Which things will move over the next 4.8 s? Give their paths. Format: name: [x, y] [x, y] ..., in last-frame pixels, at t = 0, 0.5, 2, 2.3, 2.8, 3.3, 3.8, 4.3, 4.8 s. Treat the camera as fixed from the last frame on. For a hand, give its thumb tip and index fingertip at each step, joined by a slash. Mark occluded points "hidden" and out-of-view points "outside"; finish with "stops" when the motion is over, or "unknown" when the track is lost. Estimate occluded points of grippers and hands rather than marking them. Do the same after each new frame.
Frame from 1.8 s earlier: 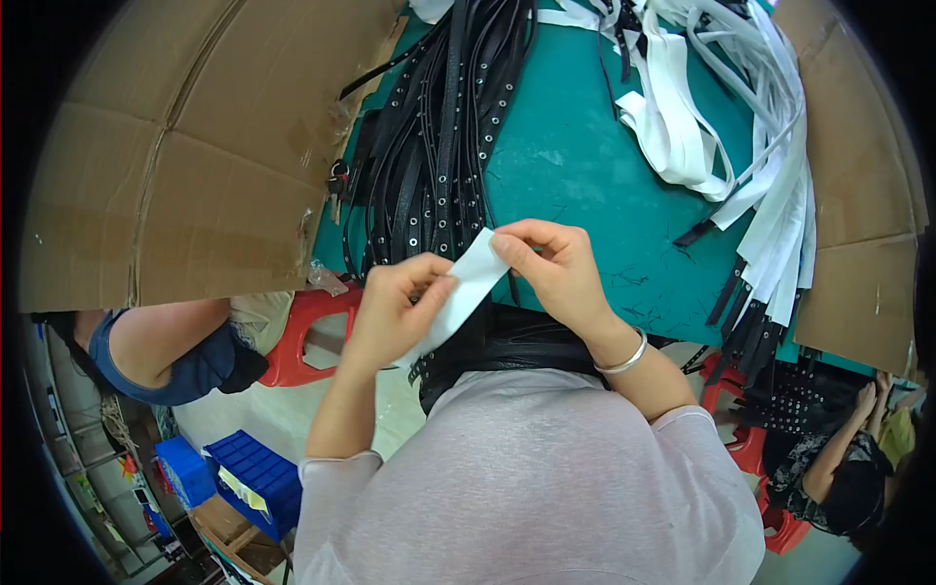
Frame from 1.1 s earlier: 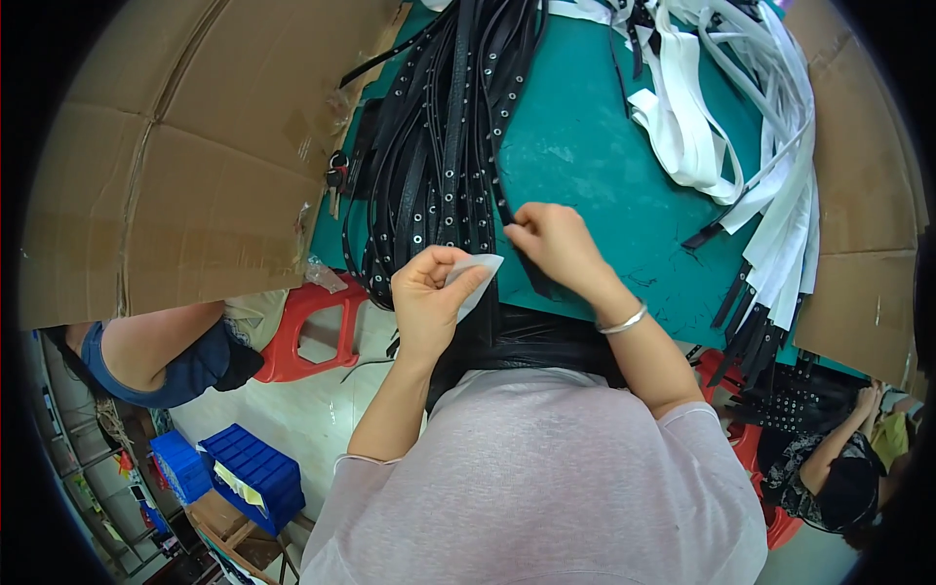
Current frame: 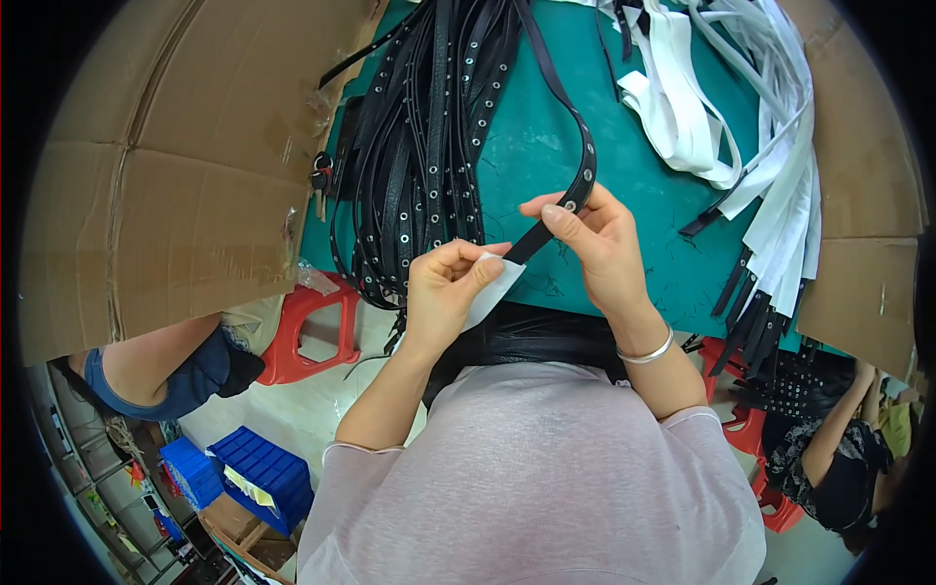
black eyelet strap: [576, 117] [543, 122] [534, 114] [575, 108] [559, 108] [564, 81] [549, 106] [557, 161] [547, 177]
white fabric sleeve: [491, 292] [465, 323] [439, 358] [439, 331] [473, 309] [455, 317] [445, 326] [448, 333] [436, 339]
left hand: [499, 261]/[494, 257] [511, 310]/[515, 314] [484, 276]/[511, 282] [481, 232]/[516, 208] [459, 150]/[529, 174] [499, 280]/[503, 300] [498, 281]/[492, 297] [508, 298]/[495, 315] [504, 302]/[496, 312]
right hand: [542, 210]/[538, 202] [509, 248]/[508, 238] [516, 162]/[498, 162] [556, 155]/[539, 158] [517, 228]/[509, 213] [532, 158]/[514, 156] [512, 212]/[493, 199] [563, 139]/[542, 138] [540, 199]/[523, 194]

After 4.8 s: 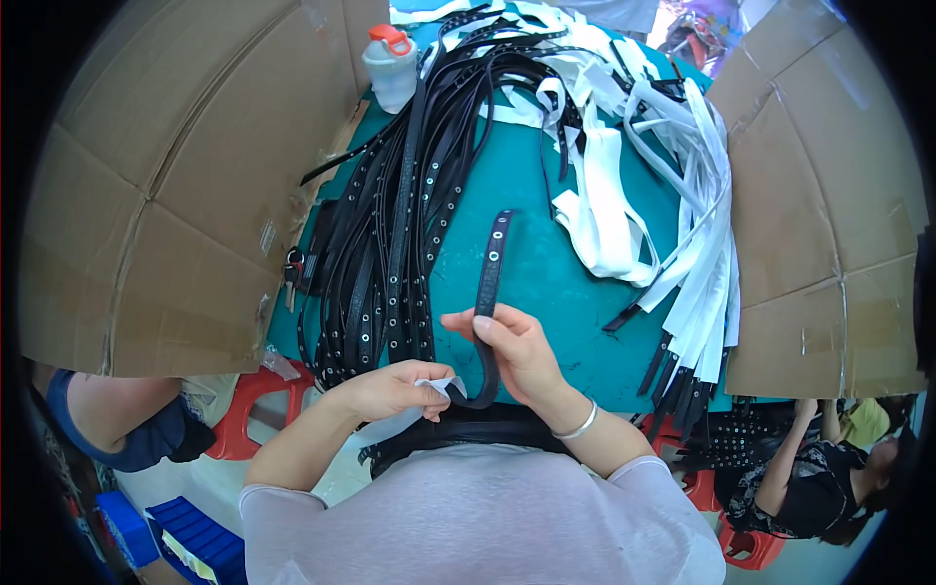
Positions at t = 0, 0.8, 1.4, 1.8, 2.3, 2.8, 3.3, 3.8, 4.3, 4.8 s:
black eyelet strap: [487, 292] [555, 281] [595, 275] [614, 98] [646, 306] [594, 332] stops
white fabric sleeve: [392, 424] [402, 419] [430, 398] [492, 272] [762, 264] [744, 252] stops
black eyelet strap: hidden hidden hidden hidden hidden hidden hidden hidden [423, 268] [439, 290]
white fabric sleeve: hidden hidden hidden hidden hidden hidden [515, 323] [465, 269] [347, 346] [405, 443]
bundle of white fabric sleeves: [603, 216] [603, 216] [603, 216] [603, 216] [603, 216] [608, 216] [559, 241] [568, 232] stops
left hand: [451, 392]/[444, 401] [467, 389]/[449, 407] [523, 367]/[504, 380] [584, 150]/[589, 168] [578, 233]/[589, 206] [549, 258]/[544, 241] [511, 284]/[509, 281] [398, 338]/[386, 299] [121, 524]/[120, 516] [397, 421]/[400, 394]
right hand: [481, 309]/[467, 304] [607, 217]/[581, 208] [544, 294]/[520, 289] [451, 358]/[437, 328] [775, 158]/[787, 152] [636, 227]/[644, 236] [568, 225]/[563, 214] [452, 376]/[446, 367] [446, 314]/[450, 308] [453, 330]/[450, 321]

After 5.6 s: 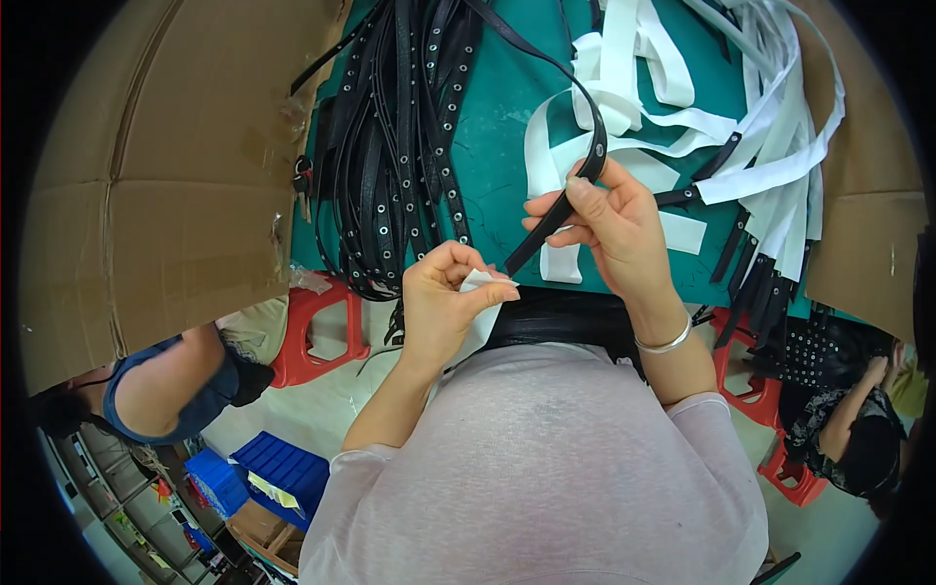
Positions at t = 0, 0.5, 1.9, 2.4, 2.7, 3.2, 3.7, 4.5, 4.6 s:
black eyelet strap: [589, 99] [574, 97] [481, 99] [480, 101] [479, 114] [485, 101] [468, 135] [489, 145] [498, 133]
white fabric sleeve: [480, 314] [481, 306] [461, 316] [428, 340] [413, 347] [414, 325] [412, 357] [419, 355] [420, 356]
left hand: [511, 288]/[481, 274] [513, 284]/[467, 276] [477, 290]/[484, 309] [458, 304]/[458, 325] [453, 327]/[446, 334] [461, 264]/[457, 282] [466, 289]/[460, 281] [484, 314]/[483, 281] [485, 315]/[485, 284]
right hand: [573, 177]/[559, 176] [556, 180]/[542, 182] [475, 165]/[463, 175] [466, 202]/[457, 204] [465, 208]/[453, 214] [462, 185]/[449, 186] [434, 234]/[422, 227] [501, 146]/[475, 144] [492, 166]/[473, 161]

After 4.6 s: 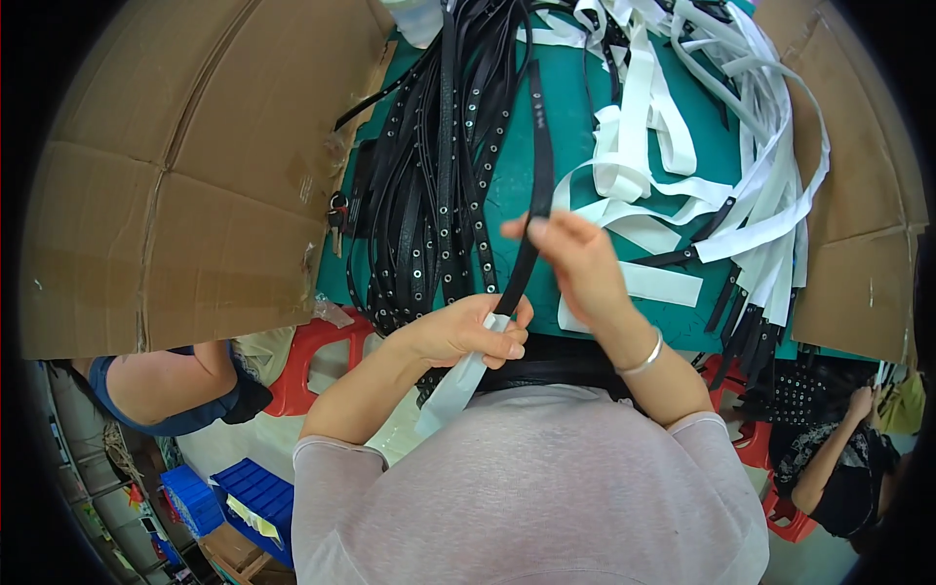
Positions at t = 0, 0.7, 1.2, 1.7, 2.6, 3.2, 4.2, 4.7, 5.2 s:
black eyelet strap: [541, 197] [568, 219] [590, 189] [645, 203] [669, 183] [698, 64] hidden hidden hidden
white fabric sleeve: [455, 389] [458, 378] [492, 334] [470, 361] [537, 328] [580, 245] [793, 78] stops
white fabric sleeve: [563, 190] [563, 190] [563, 190] [563, 190] [563, 190] hidden [441, 192] [501, 333] [458, 329]
left hand: [517, 355]/[517, 328] [521, 366]/[523, 329] [508, 326]/[526, 327] [519, 340]/[520, 353] [582, 268]/[582, 314] [646, 138]/[643, 182] [382, 209]/[394, 230] [450, 412]/[466, 370] [414, 273]/[430, 268]
right hand: [534, 226]/[515, 219] [584, 188]/[573, 168] [547, 268]/[543, 241] [658, 145]/[620, 162] [619, 223]/[561, 213] [630, 202]/[620, 180] [611, 202]/[609, 206] [492, 270]/[471, 276] [484, 285]/[505, 267]

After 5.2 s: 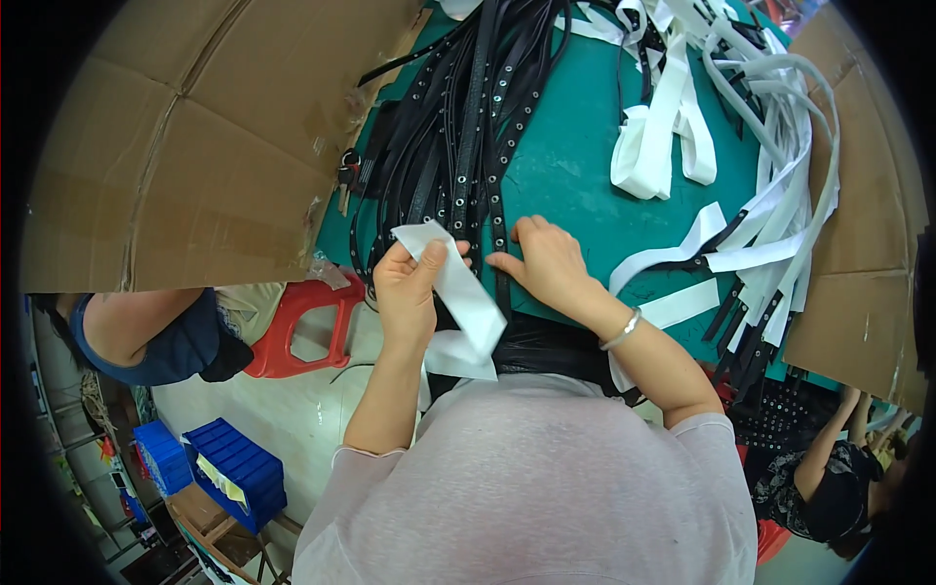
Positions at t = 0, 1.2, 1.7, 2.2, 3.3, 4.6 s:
black eyelet strap: [497, 183] [609, 132] [534, 151] [540, 157] [486, 206] [655, 153]
white fabric sleeve: [468, 300] [501, 312] [500, 318] [473, 337] [463, 330] [522, 299]
left hand: [428, 237]/[444, 235] [535, 280]/[528, 266] [515, 266]/[521, 285] [504, 301]/[510, 320] [492, 279]/[482, 297] [612, 260]/[640, 180]
right hand: [494, 261]/[517, 246] [594, 188]/[585, 178] [541, 186]/[525, 202] [533, 182]/[525, 193] [490, 196]/[482, 210] [654, 156]/[643, 153]

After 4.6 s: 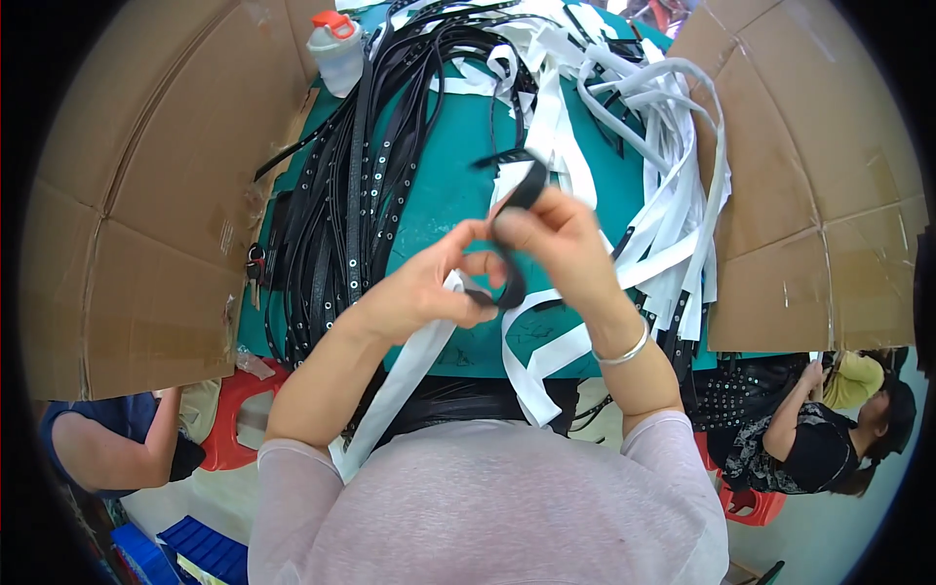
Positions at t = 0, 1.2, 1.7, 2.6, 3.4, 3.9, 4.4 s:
black eyelet strap: [515, 205] [580, 157] [589, 177] [608, 164] [580, 297] stops
white fabric sleeve: [402, 373] [413, 378] [421, 363] [449, 330] [603, 155] stops
white fabric sleeve: [526, 383] [526, 383] [526, 383] [526, 383] [526, 383] [484, 360] [258, 436]
bundle of white fabric sleeves: [553, 146] [553, 146] [553, 146] [553, 146] [535, 178] [428, 171] [428, 171]
left hand: [481, 320]/[501, 236] [470, 338]/[458, 362] [494, 311]/[485, 336] [509, 290]/[515, 302] [531, 213]/[512, 177] [466, 231]/[462, 243] [92, 499]/[92, 475]
right hand: [502, 215]/[493, 214] [603, 108]/[574, 116] [594, 151]/[547, 151] [547, 209]/[542, 209] [556, 179]/[574, 140] [527, 306]/[513, 296] [368, 346]/[393, 338]

